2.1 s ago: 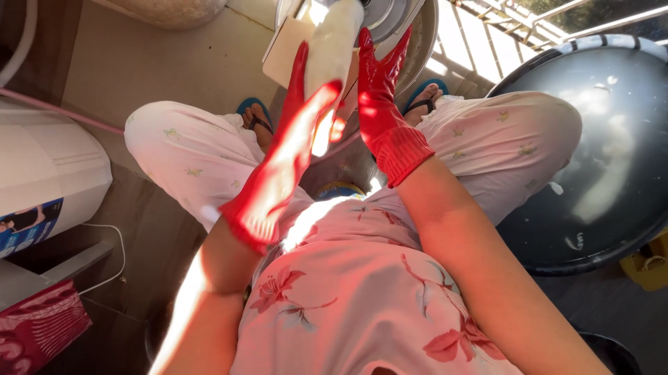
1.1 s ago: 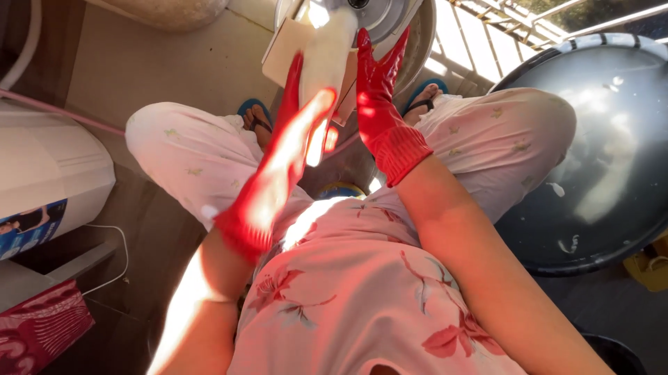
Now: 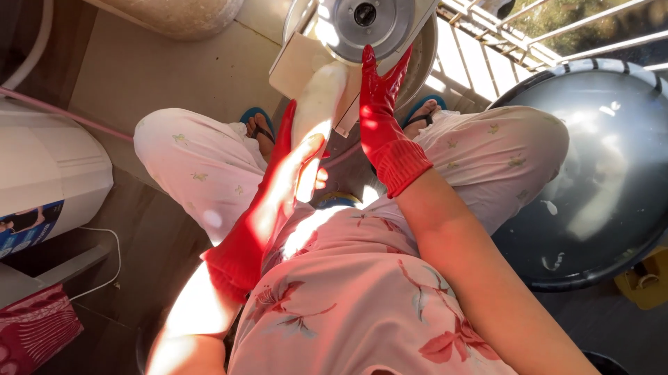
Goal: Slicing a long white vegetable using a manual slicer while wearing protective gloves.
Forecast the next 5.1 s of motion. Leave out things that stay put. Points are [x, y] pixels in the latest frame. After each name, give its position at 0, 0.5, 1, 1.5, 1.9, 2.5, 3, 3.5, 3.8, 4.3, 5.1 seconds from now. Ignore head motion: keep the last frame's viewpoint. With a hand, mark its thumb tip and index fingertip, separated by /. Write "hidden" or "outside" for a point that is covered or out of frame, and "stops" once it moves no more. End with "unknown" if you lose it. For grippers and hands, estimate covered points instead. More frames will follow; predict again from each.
long white radish: [316, 117] [316, 116] [340, 59] [296, 43] [293, 34] [310, 53] [331, 61] [326, 75] [307, 66] [337, 126] [366, 81]
manual slicer with round metal disc: [350, 44] [350, 44] [350, 44] [350, 44] [350, 44] [361, 34] [381, 53] stops
stainless steel basin: [405, 57] [405, 57] [405, 57] [405, 57] [392, 58] [415, 56] [431, 77] stops
left hand: [317, 136]/[297, 97] [314, 140]/[295, 101] [339, 79]/[320, 49] [292, 68]/[293, 48] [289, 71]/[295, 58] [305, 88]/[308, 73] [314, 87]/[319, 91] [322, 109]/[314, 76] [306, 109]/[307, 102] [333, 177]/[316, 115] [353, 130]/[348, 79]
right hand: [365, 51]/[411, 43] [365, 51]/[412, 44] [369, 53]/[412, 44] [401, 74]/[440, 57] [416, 69]/[427, 50] [433, 57]/[443, 33] [440, 88]/[458, 66] [404, 73]/[422, 56] [338, 100]/[335, 84] [389, 76]/[449, 69] [381, 72]/[431, 65]

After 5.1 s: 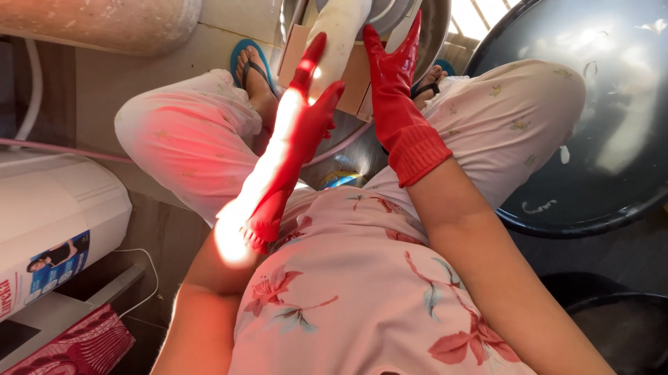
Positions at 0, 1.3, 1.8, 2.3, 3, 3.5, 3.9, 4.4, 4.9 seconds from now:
long white radish: [334, 40] [322, 49] [327, 30] [328, 23] [310, 88] [310, 87] [318, 69] [315, 77] [312, 82]
left hand: [334, 96]/[315, 42] [319, 108]/[301, 61] [327, 92]/[308, 41] [328, 87]/[307, 35] [310, 129]/[295, 85] [312, 132]/[294, 89] [319, 112]/[297, 66] [316, 119]/[295, 76] [313, 118]/[295, 80]
right hand: [360, 30]/[413, 8] [349, 25]/[401, 0] stops

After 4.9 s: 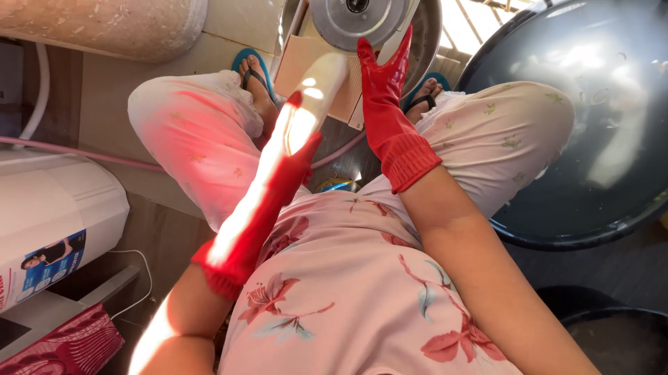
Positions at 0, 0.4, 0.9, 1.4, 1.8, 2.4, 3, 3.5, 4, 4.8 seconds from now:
long white radish: [314, 96] [322, 60] [325, 46] [316, 79] [342, 69] [343, 54] [349, 107] [363, 58] [365, 58] [349, 95]
left hand: [314, 131]/[298, 93] [325, 106]/[303, 61] [328, 89]/[303, 42] [304, 117]/[300, 71] [349, 94]/[356, 50] [350, 73]/[356, 28] [351, 121]/[369, 91] [366, 74]/[381, 42] [370, 73]/[383, 41] [358, 113]/[370, 84]
right hand: [357, 42]/[407, 23] [358, 41]/[408, 23] [356, 42]/[410, 22] [328, 69]/[330, 21] [335, 59]/[336, 25] [351, 73]/[354, 32] [386, 35]/[434, 13] [380, 36]/[429, 14] [380, 38]/[428, 17] [378, 39]/[425, 19]

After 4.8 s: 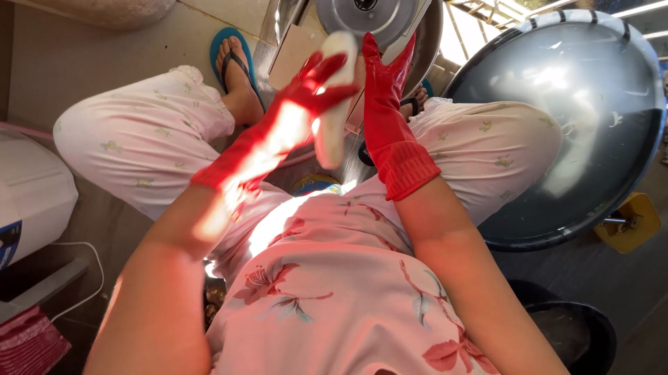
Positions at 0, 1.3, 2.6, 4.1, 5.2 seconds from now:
long white radish: [334, 99] [323, 112] [354, 49] [353, 53] [358, 47]
left hand: [341, 118]/[357, 91] [334, 105]/[346, 85] [364, 78]/[374, 33] [359, 74]/[372, 34] [374, 75]/[377, 19]

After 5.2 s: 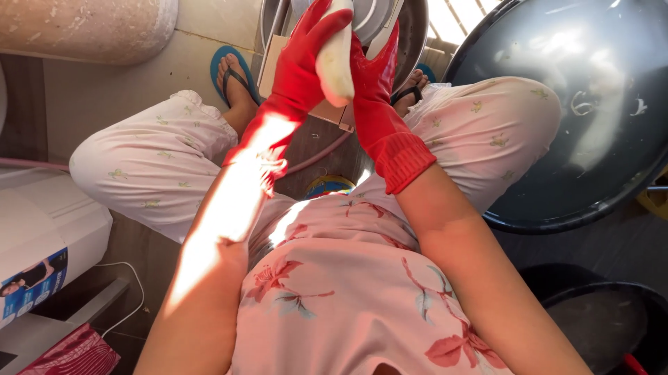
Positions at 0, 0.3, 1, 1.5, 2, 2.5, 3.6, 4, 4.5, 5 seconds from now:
long white radish: [335, 50] [326, 88] [329, 46] [333, 41] [335, 38] [335, 44] [322, 90] [337, 46] [332, 48] [325, 71]
left hand: [357, 75]/[347, 20] [331, 87]/[338, 63] [350, 73]/[338, 19] [350, 66]/[342, 14] [352, 67]/[343, 13] [350, 71]/[342, 19] [336, 100]/[337, 58] [350, 69]/[344, 18] [349, 71]/[341, 19] unknown

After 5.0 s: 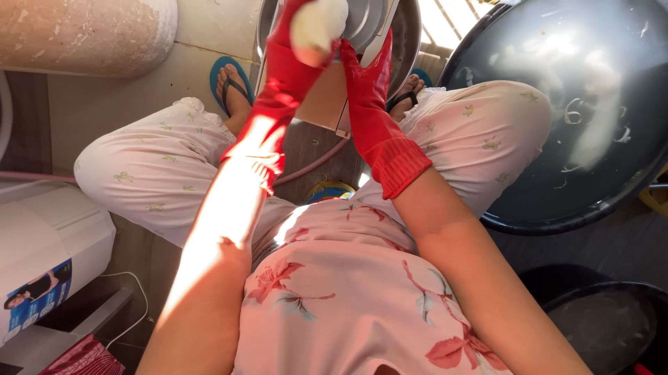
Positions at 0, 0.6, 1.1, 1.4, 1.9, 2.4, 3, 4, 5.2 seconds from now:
long white radish: [324, 78] [316, 102] [333, 57] [312, 108] [315, 106] [317, 107] [317, 95] [321, 90] [328, 46]

